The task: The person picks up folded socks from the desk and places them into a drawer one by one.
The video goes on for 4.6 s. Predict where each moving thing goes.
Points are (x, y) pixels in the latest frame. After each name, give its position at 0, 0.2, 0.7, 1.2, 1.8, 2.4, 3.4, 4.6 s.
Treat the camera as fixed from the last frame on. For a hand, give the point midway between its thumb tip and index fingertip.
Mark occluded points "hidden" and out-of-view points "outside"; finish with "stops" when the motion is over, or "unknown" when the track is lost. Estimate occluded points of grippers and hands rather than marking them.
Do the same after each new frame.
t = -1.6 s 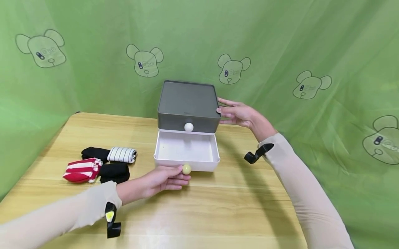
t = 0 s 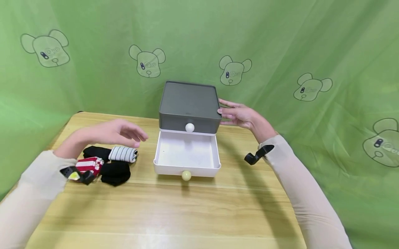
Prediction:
white sock with thin black stripes: (123, 154) (123, 154) (123, 154) (124, 156) (125, 153) (124, 144) (148, 139) (200, 150)
left hand: (153, 143) (144, 140) (137, 150) (137, 154) (138, 150) (138, 141) (160, 136) (212, 146)

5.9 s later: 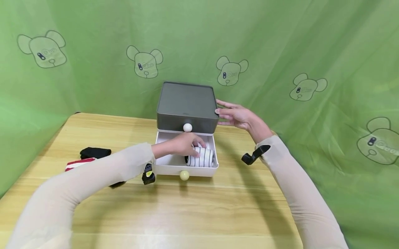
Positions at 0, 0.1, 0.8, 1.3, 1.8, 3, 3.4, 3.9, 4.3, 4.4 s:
folded black sock: (117, 185) (117, 185) (117, 185) (117, 185) (117, 185) (116, 173) (115, 174) (116, 173) (117, 171) (118, 171)
left hand: (212, 152) (212, 151) (209, 148) (199, 142) (166, 139) (129, 167) (130, 172) (130, 174) (132, 172) (132, 171)

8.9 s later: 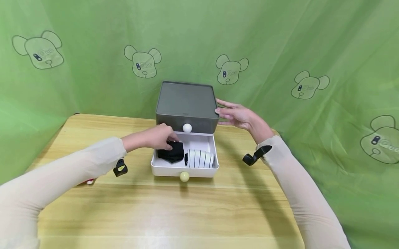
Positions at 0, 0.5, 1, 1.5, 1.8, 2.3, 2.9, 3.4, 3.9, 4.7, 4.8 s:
white drawer with yellow knob: (185, 156) (185, 156) (185, 156) (185, 156) (184, 156) (185, 156) (185, 155) (186, 153) (185, 150) (186, 147) (186, 146)
left hand: (185, 145) (185, 140) (186, 176) (191, 190) (195, 182) (197, 180) (197, 177) (198, 174) (197, 168) (198, 160) (198, 159)

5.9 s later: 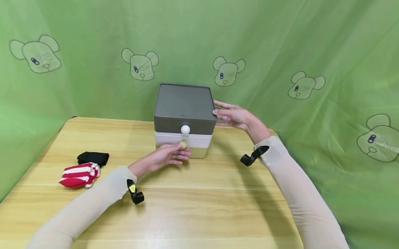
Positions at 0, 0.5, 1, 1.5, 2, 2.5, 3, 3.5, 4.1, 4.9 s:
yellow drawer with gray knob: (190, 153) (190, 153) (190, 153) (190, 153) (182, 153) (181, 152) (182, 156) (181, 159) (181, 164) (181, 168)
left hand: (196, 147) (195, 147) (188, 150) (187, 156) (191, 155) (191, 155) (192, 159) (192, 167) (191, 179) (191, 186)

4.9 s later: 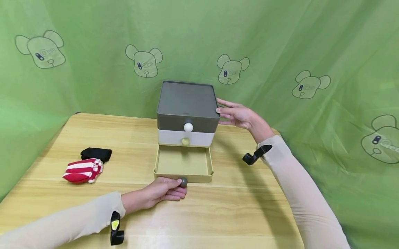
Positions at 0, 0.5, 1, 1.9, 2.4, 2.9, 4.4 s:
folded black sock: (97, 154) (97, 154) (97, 154) (97, 155) (97, 154) (100, 148) (137, 139)
left hand: (193, 184) (173, 185) (132, 142) (108, 150) (108, 153) (111, 145) (148, 135)

